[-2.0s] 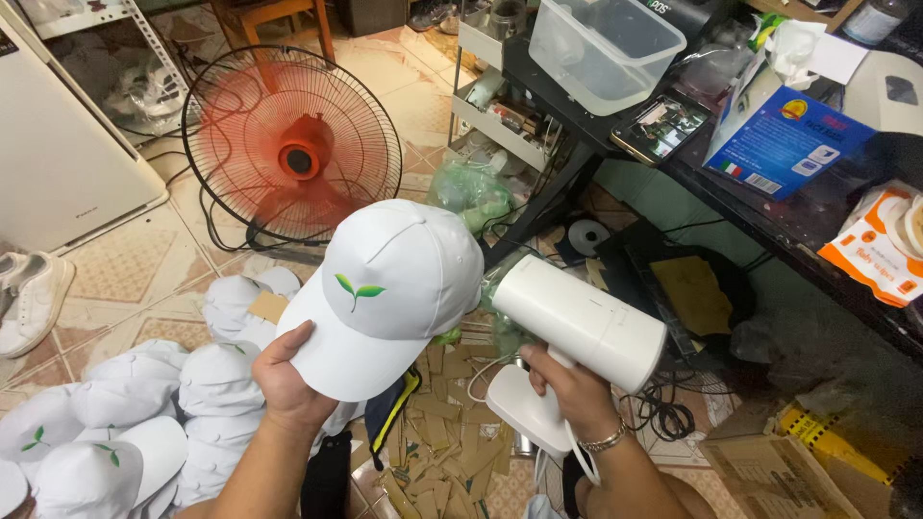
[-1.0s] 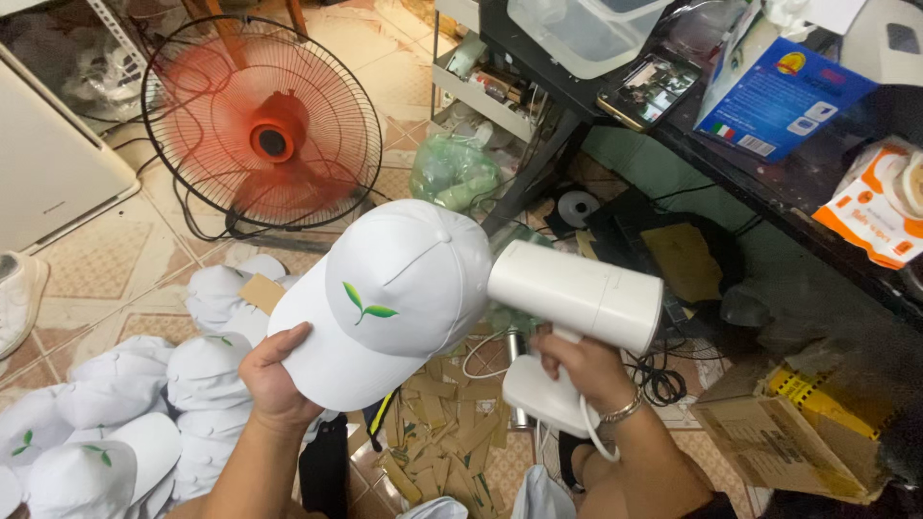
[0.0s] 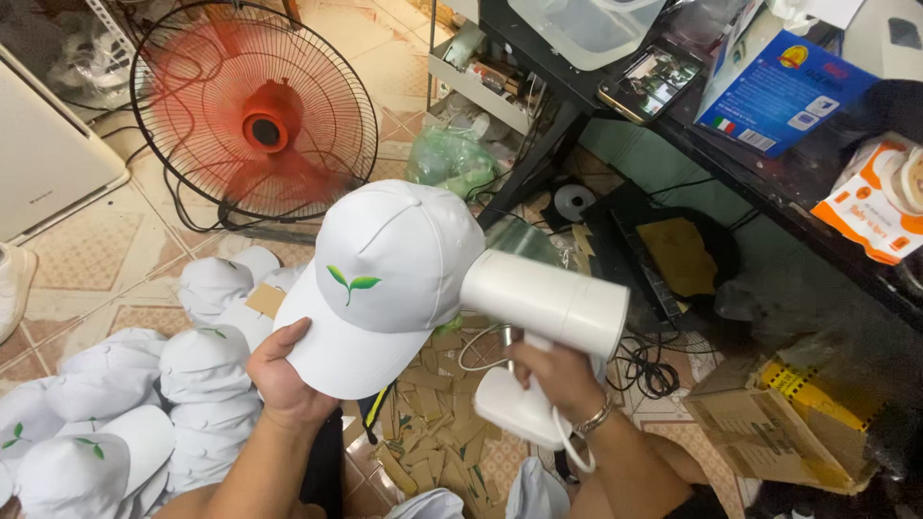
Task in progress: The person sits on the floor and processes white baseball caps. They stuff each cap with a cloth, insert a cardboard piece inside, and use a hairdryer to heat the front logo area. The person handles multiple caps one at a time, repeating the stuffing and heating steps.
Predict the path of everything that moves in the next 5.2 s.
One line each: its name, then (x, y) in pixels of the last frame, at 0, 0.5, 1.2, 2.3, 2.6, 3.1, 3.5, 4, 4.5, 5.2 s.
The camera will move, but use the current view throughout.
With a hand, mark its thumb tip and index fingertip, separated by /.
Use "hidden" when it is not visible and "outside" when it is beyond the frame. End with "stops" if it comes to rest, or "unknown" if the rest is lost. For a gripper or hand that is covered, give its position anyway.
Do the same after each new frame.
white cap with green sprout logo: (381, 284) (376, 291) (380, 305) (371, 314) (368, 312) (369, 297) (373, 284) (378, 280) stops
white handheld steamer: (544, 314) (513, 346) (519, 343) (524, 345) (522, 346) (493, 346) (487, 338) (479, 341) (486, 342) (485, 331)
brown cardboard strip: (265, 300) (260, 311) (274, 309) (263, 301) (261, 298) (264, 318) (284, 324) (299, 323) (296, 325) (328, 323)
left hand: (297, 325)/(334, 283) (322, 332)/(337, 293) (339, 339)/(338, 304) (323, 346)/(328, 312) (319, 348)/(325, 309) (336, 335)/(333, 305) (357, 349)/(358, 307) (375, 348)/(377, 314) (374, 355)/(377, 325) (390, 356)/(392, 341)
right hand: (508, 357)/(512, 360) (494, 364)/(499, 379) (503, 353)/(505, 343) (503, 359)/(507, 357) (511, 366)/(513, 358) (474, 368)/(480, 359) (449, 373)/(459, 381) (445, 368)/(451, 367) (447, 371)/(458, 394) (444, 365)/(452, 382)

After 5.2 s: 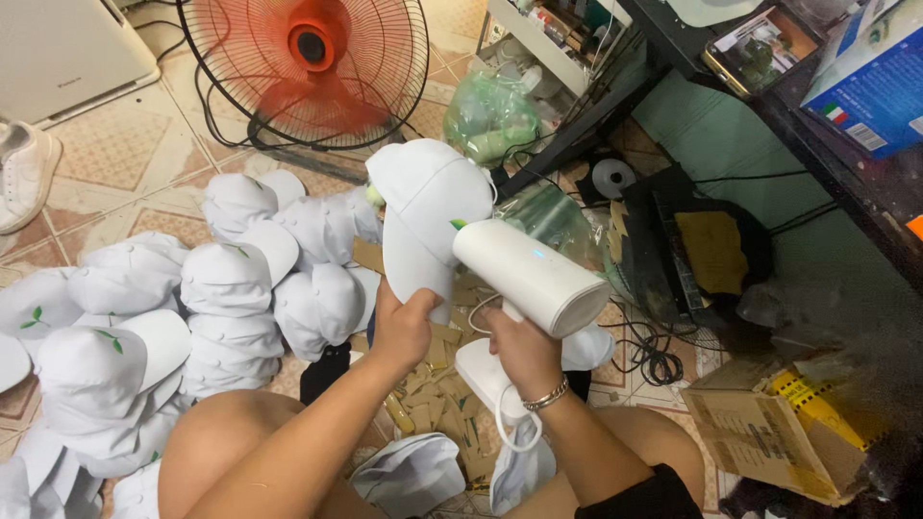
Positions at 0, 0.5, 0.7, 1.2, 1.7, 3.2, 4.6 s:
white cap with green sprout logo: (430, 216) (453, 221) (456, 222) (455, 237) (445, 225) (438, 251) (421, 238)
white handheld steamer: (526, 288) (556, 282) (577, 269) (552, 285) (570, 269) (541, 291) (600, 276)
brown cardboard strip: (368, 255) (387, 260) (381, 259) (395, 267) (361, 251) (365, 249) (299, 221)
striped watermelon plush toy: (375, 195) (424, 193) (423, 193) (427, 208) (409, 191) (415, 214) hidden
left hand: (427, 298)/(429, 284) (407, 296)/(429, 253) (404, 298)/(427, 250) (410, 305)/(434, 270) (392, 300)/(417, 268) (383, 305)/(403, 287) (330, 284)/(378, 238)
right hand: (480, 315)/(484, 333) (527, 309)/(531, 319) (536, 306)/(540, 315) (526, 312)/(530, 316) (533, 312)/(537, 322) (535, 319)/(539, 314) (558, 321)/(561, 331)

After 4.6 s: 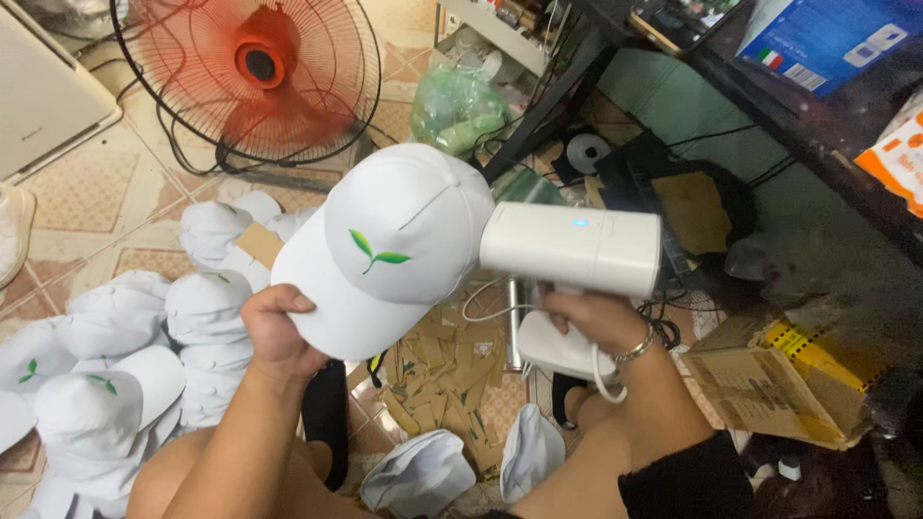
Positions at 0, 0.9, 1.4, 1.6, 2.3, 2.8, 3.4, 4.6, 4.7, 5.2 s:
white cap with green sprout logo: (387, 245) (378, 252) (372, 298) (374, 300) (371, 303) (332, 220) (322, 234) (417, 238) (424, 253) (431, 376)
white handheld steamer: (571, 259) (589, 275) (563, 291) (567, 282) (553, 287) (477, 297) (460, 355) stops
silver spray can: (515, 324) (515, 324) (515, 324) (515, 324) (515, 324) (515, 324) (515, 324) (631, 500) outside outside
brown cardboard strip: (260, 244) (232, 216) (248, 233) (244, 232) (261, 237) (209, 222) (225, 259) (328, 256) (331, 271) (313, 428)
left hand: (299, 303)/(344, 251) (255, 302)/(306, 241) (261, 318)/(311, 267) (256, 320)/(310, 270) (279, 322)/(316, 273) (291, 255)/(282, 217) (297, 263)/(293, 238) (397, 272)/(383, 252) (400, 292)/(384, 265) (395, 446)/(402, 384)
right hand: (537, 310)/(540, 319) (547, 312)/(555, 325) (541, 329)/(542, 321) (547, 325)/(547, 317) (523, 322)/(527, 322) (465, 319)/(478, 300) (461, 330)/(462, 328) (630, 442)/(651, 339) (656, 491)/(636, 370) (555, 470)/(586, 388)

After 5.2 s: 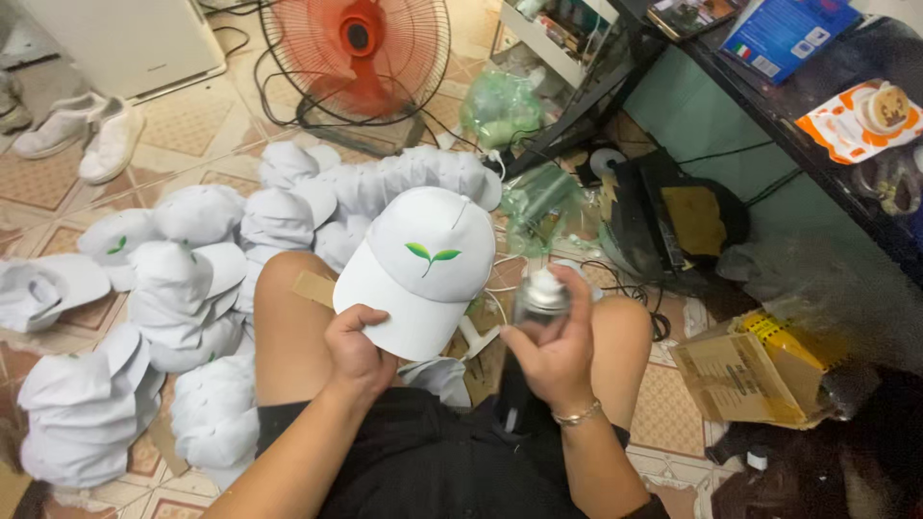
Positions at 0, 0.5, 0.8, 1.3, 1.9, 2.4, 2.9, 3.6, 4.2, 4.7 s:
white cap with green sprout logo: (418, 270) (421, 287) (420, 283) (423, 276) (396, 259) (371, 271) (389, 277) (468, 346) (470, 383) (576, 281)
silver spray can: (531, 339) (530, 322) (532, 348) (508, 310) (499, 315) (500, 345) (491, 334) (499, 320) (508, 304) (508, 304)
brown cardboard strip: (314, 287) (307, 304) (307, 309) (343, 326) (314, 311) (279, 303) (300, 293) (481, 388) (441, 405) (378, 284)
bright green cloth: hidden hidden hidden hidden hidden hidden hidden (446, 331) (438, 391) (402, 310)
striped watermelon plush toy: hidden hidden hidden (370, 238) hidden hidden hidden (388, 336) (388, 363) (419, 341)
left hand: (378, 314)/(393, 276) (374, 336)/(393, 290) (373, 333)/(387, 288) (415, 351)/(414, 349) (391, 334)/(388, 330) (354, 322)/(351, 303) (369, 310)/(369, 291) (471, 402)/(451, 359) (413, 443)/(416, 389) (406, 326)/(381, 276)
right hand: (504, 337)/(539, 272) (507, 316)/(531, 266) (508, 342)/(532, 295) (491, 312)/(510, 259) (488, 315)/(504, 269) (496, 322)/(531, 317) (494, 277)/(514, 273) (527, 349)/(511, 346) (522, 378)/(519, 373) (609, 335)/(611, 323)

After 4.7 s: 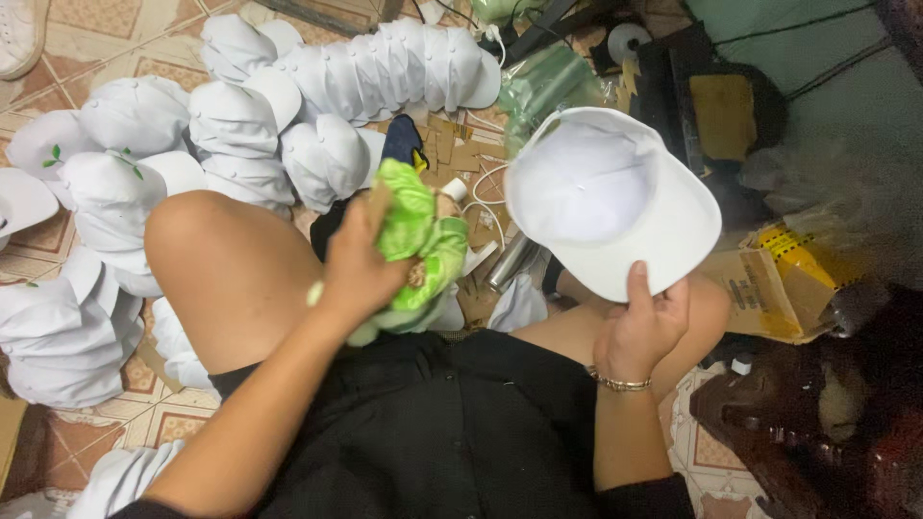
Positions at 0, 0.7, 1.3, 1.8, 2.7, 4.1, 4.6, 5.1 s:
white cap with green sprout logo: (609, 202) (483, 230) (484, 295) (461, 275) (464, 299) (370, 294) (357, 309) (358, 313)
brown cardboard strip: (376, 206) (403, 283) (612, 312) (546, 313) (454, 315) (368, 317) stops
bright green cloth: (408, 238) hidden hidden (477, 203) stops
striped watermelon plush toy: (430, 274) (380, 246) hidden hidden hidden hidden hidden hidden
left hand: (411, 255)/(379, 197) (444, 300)/(420, 289) (412, 336)/(378, 288) (461, 350)/(473, 291) (425, 324)/(417, 322) (293, 311)/(275, 309) (300, 329)/(321, 289) (320, 351)/(339, 302)
right hand: (643, 265)/(645, 250) (508, 325)/(574, 290) (586, 320)/(586, 308) (482, 347)/(469, 314) (461, 308)/(458, 300) (434, 264)/(446, 230) (440, 288)/(395, 268) (439, 293)/(399, 282)

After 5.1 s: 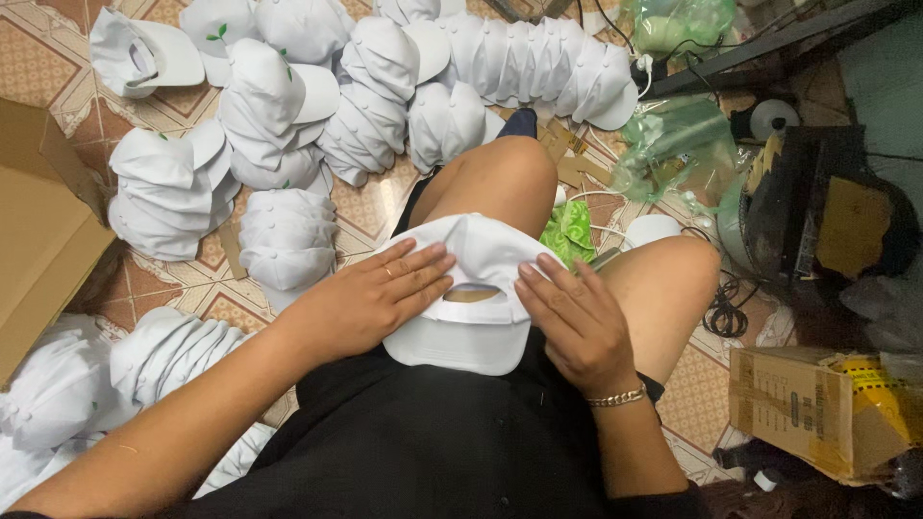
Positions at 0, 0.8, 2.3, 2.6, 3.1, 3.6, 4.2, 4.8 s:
white cap with green sprout logo: (464, 291) (478, 287) (456, 347) (466, 330) (376, 286) (228, 270) (291, 252) (291, 241)
left hand: (414, 309)/(449, 272) (486, 300)/(492, 271) (406, 292)/(447, 294) (428, 241)/(434, 263) (359, 165)/(378, 185) (226, 272)/(228, 250) (297, 283)/(309, 276) (285, 246)/(287, 231)
right hand: (548, 307)/(517, 280) (507, 293)/(546, 250) (565, 302)/(545, 266) (571, 196)/(538, 257) (468, 172)/(435, 192) (582, 221)/(565, 219) (576, 251)/(565, 250) (662, 267)/(651, 265)

